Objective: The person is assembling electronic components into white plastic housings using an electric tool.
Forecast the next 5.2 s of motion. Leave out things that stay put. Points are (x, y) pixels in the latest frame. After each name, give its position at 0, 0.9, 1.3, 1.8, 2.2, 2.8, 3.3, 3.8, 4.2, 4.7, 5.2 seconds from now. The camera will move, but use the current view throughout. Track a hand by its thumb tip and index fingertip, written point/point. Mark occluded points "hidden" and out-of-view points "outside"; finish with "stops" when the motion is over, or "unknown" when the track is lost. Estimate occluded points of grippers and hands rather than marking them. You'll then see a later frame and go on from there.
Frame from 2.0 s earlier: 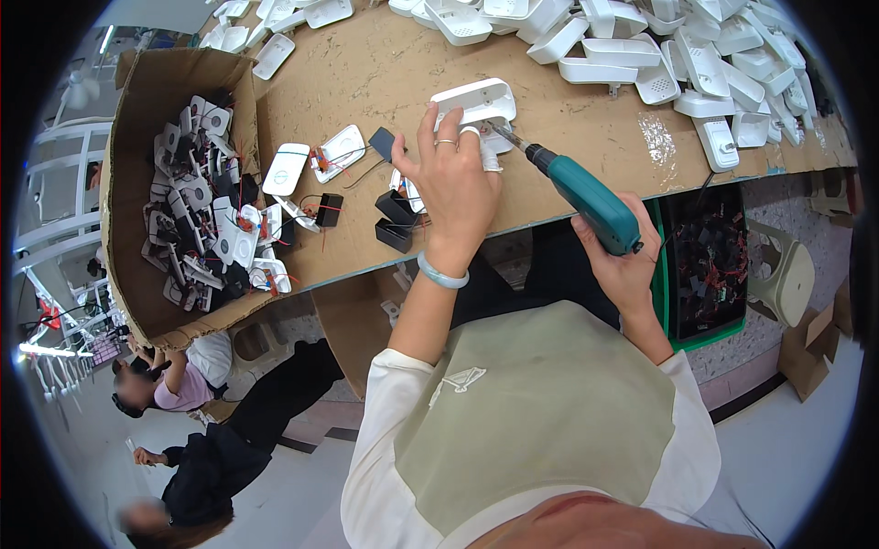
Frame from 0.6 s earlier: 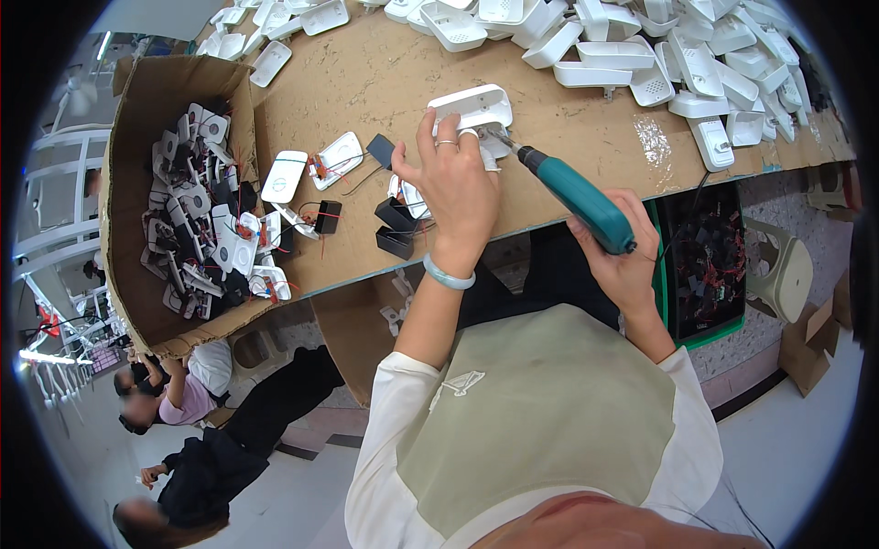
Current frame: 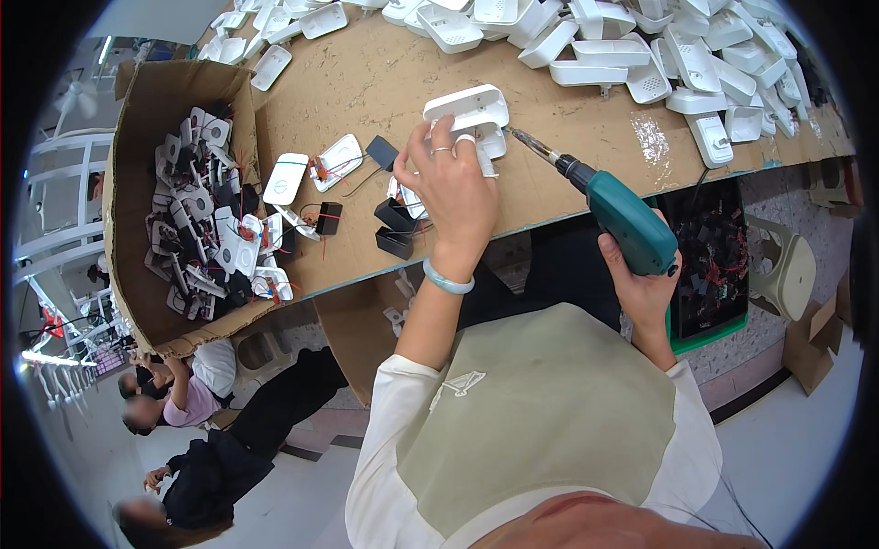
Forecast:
teal soldering gun: (621, 215) (621, 213) (608, 224) (661, 216) (661, 210) (656, 208) (652, 209) (650, 215) (636, 215) (593, 228) (552, 208)
white housing with wired cover: (489, 141) (369, 341) hidden hidden hidden hidden hidden hidden hidden hidden hidden
white plastic housing: (466, 107) (466, 107) (466, 107) (474, 113) (440, 149) (440, 149) (440, 149) (440, 149) (440, 149) (440, 149) (444, 140)
white cover with circuit board and wires: (409, 198) (409, 198) (409, 198) (409, 198) (409, 198) (416, 203) (409, 199) (413, 197) (407, 199) (458, 197) (466, 191)
left hand: (473, 162)/(468, 150) (359, 337)/(361, 327) (431, 325)/(420, 320) (441, 123)/(444, 79) (380, 200)/(363, 170) (389, 205)/(379, 182) (381, 218)/(372, 184) (391, 209)/(388, 198) (385, 197)/(385, 182) (445, 170)/(444, 158) (445, 168)/(443, 155)
right hand: (600, 236)/(616, 221) (595, 234)/(613, 219) (581, 247)/(600, 230) (625, 238)/(643, 224) (623, 231)/(643, 212) (620, 233)/(638, 216) (618, 231)/(635, 216) (613, 236)/(631, 221) (605, 237)/(624, 221) (570, 247)/(591, 233) (544, 229)/(562, 214)

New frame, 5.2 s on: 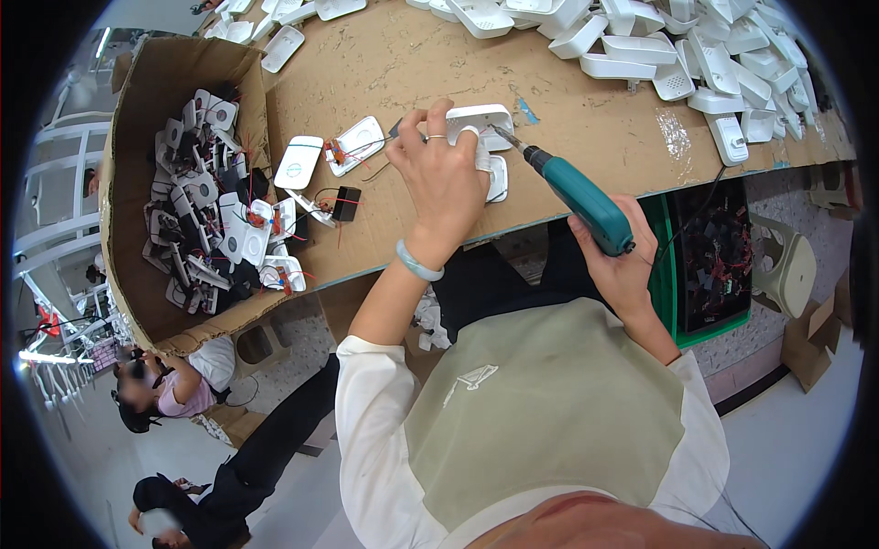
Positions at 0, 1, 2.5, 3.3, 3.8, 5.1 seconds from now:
teal soldering gun: (582, 198) (574, 195) (621, 212) (627, 216) (614, 206) (578, 185)
white cover with circuit board and wires: (493, 178) (495, 178) (494, 178) (473, 178) (493, 173) (498, 173)
left hand: (471, 154)/(469, 141) (468, 159)/(471, 141) (467, 154)/(467, 143) (415, 209)/(433, 196) (458, 160)/(467, 129) (468, 151)/(473, 133)
right hand: (574, 219)/(592, 204) (569, 217)/(586, 200) (601, 231)/(619, 218) (604, 236)/(623, 218) (593, 225)/(609, 213) (574, 205)/(588, 190)

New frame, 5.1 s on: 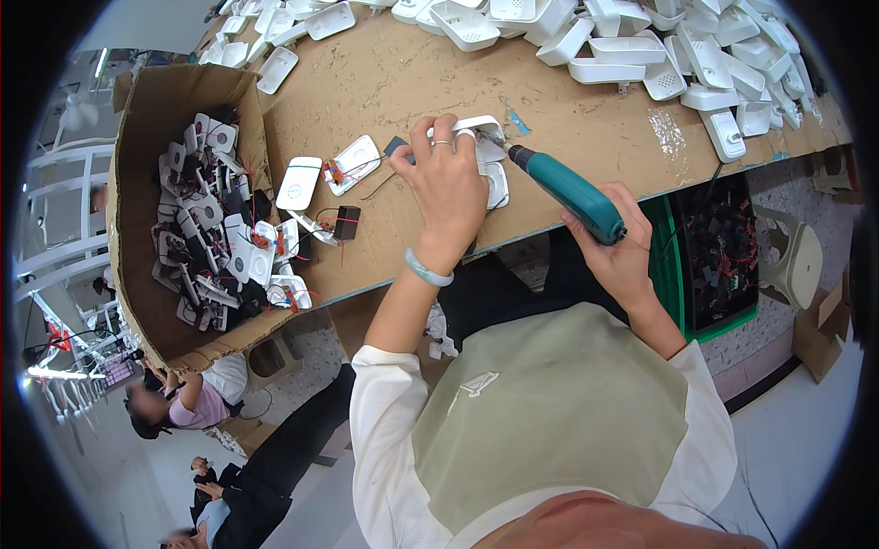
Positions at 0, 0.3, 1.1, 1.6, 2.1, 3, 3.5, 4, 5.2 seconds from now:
teal soldering gun: (571, 194) (570, 194) (609, 212) (639, 207) (634, 205) (821, 283) (810, 268) (819, 328) (746, 202)
white plastic housing: (472, 135) (472, 135) (473, 136) (459, 151) (394, 318) hidden hidden hidden hidden
white cover with circuit board and wires: (493, 185) (494, 184) (494, 186) (483, 194) (424, 315) hidden hidden hidden hidden
white plastic housing: hidden hidden hidden hidden hidden hidden hidden (494, 74) (496, 149)
white plastic housing: (724, 135) (724, 135) (724, 135) (724, 135) (724, 135) (724, 135) (715, 252) (690, 260) hidden
left hand: (463, 165)/(466, 147) (463, 164)/(467, 146) (463, 163)/(467, 145) (457, 166)/(452, 156) (397, 325)/(400, 317) (690, 115)/(704, 101) (567, 44)/(559, 16) (397, 37)/(392, 7) (521, 177)/(509, 168)
right hand: (568, 214)/(582, 198) (572, 217)/(581, 199) (590, 231)/(608, 218) (612, 232)/(631, 215) (607, 232)/(629, 210) (802, 260)/(809, 254) (787, 243)/(790, 232) (804, 295)/(811, 285) (709, 212)/(709, 195)

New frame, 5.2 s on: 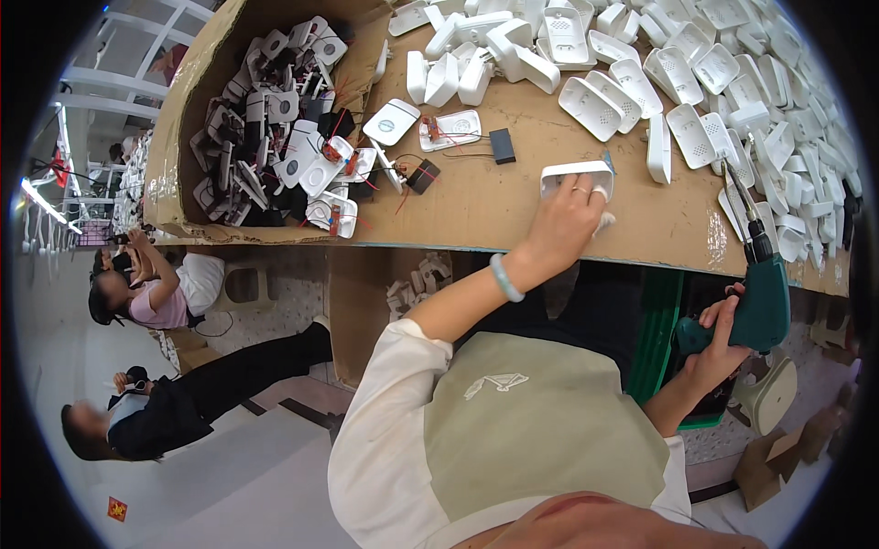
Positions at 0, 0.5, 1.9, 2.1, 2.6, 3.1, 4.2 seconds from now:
teal soldering gun: (761, 298) (745, 271) (628, 266) (628, 266) (624, 265) (623, 268) (645, 283)
white cover with circuit board and wires: (450, 130) (463, 133) (539, 215) stops
left hand: (591, 211)/(585, 199) (455, 146)/(461, 138) (547, 203)/(539, 197) stops
right hand: (730, 296)/(733, 284) (708, 276)/(721, 258) (615, 279)/(632, 270) (614, 278)/(631, 269) (614, 279)/(629, 270) (614, 282)/(629, 268) (626, 294)/(641, 288)

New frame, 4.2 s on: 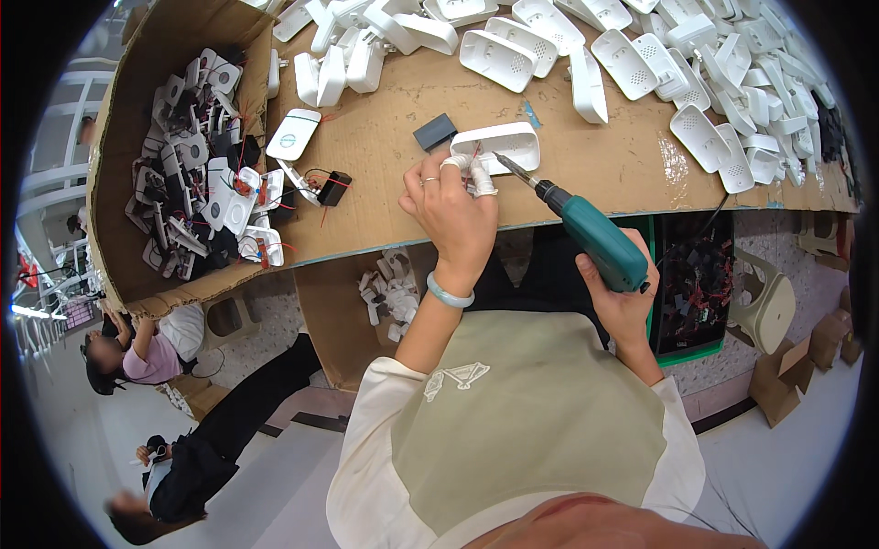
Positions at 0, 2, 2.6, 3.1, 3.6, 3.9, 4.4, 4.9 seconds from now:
teal soldering gun: (597, 239) (572, 216) (571, 215) (571, 215) (618, 238) (650, 237) (626, 230) (642, 212)
white cover with circuit board and wires: (468, 184) hidden hidden hidden hidden (466, 231) hidden hidden
white plastic housing: (497, 148) (497, 148) (497, 148) (497, 148) (497, 148) (476, 175) (395, 285) hidden
left hand: (473, 169)/(462, 164) (465, 167)/(459, 161) (466, 167)/(460, 161) (467, 167)/(461, 161) (473, 161)/(467, 157) (457, 194)/(451, 187) (389, 305)/(393, 302) (414, 278)/(401, 275)
right hand: (578, 255)/(594, 244) (563, 234)/(579, 220) (564, 234)/(582, 221) (564, 234)/(582, 219) (590, 258)/(611, 242) (616, 257)/(635, 240) (597, 252)/(617, 232) (604, 232)/(622, 218)

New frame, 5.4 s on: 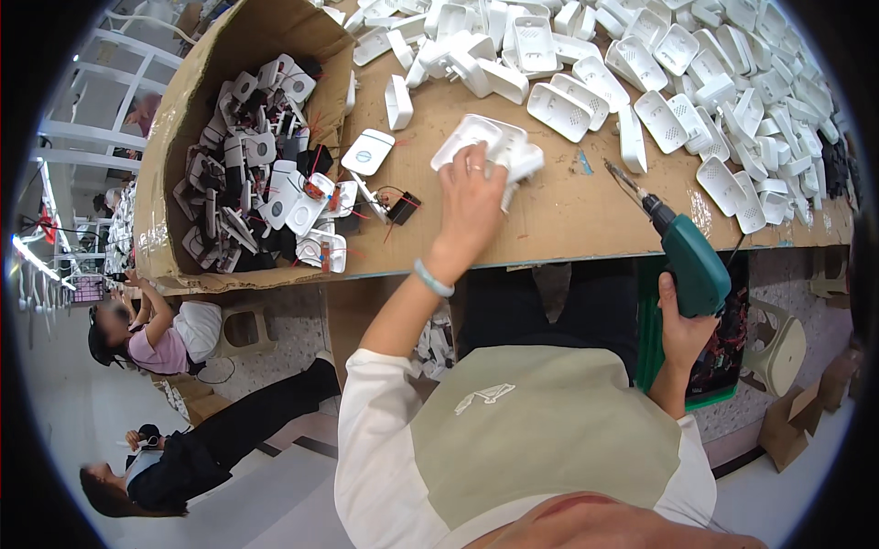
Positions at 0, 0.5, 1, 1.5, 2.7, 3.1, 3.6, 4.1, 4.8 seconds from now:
teal soldering gun: (692, 261) (693, 261) (697, 258) (684, 252) (665, 271) (670, 287) (653, 265) (637, 248) (622, 245)
white plastic housing: (522, 163) (541, 207) (544, 197) (544, 197) (544, 197) (539, 189) stops
white plastic housing: (464, 143) (482, 156) stops
white plastic housing: (500, 137) (532, 144) stops
white cover with circuit board and wires: hidden hidden hidden hidden (472, 237) (466, 245) (492, 245) (487, 250) (485, 251)
left hand: (494, 187)/(497, 172) (530, 243)/(528, 235) (513, 252)/(506, 226) (328, 202)/(321, 176) (532, 214)/(526, 203) (528, 215)/(518, 212) (531, 249)/(531, 233) (537, 210)/(530, 204) (536, 212)/(529, 206)
right hand: (664, 274)/(675, 267) (661, 277)/(677, 266) (665, 268)/(679, 259) (651, 268)/(667, 256) (640, 284)/(655, 271) (643, 295)/(659, 280) (632, 280)/(645, 268) (622, 263)/(637, 253) (613, 259)/(627, 249)

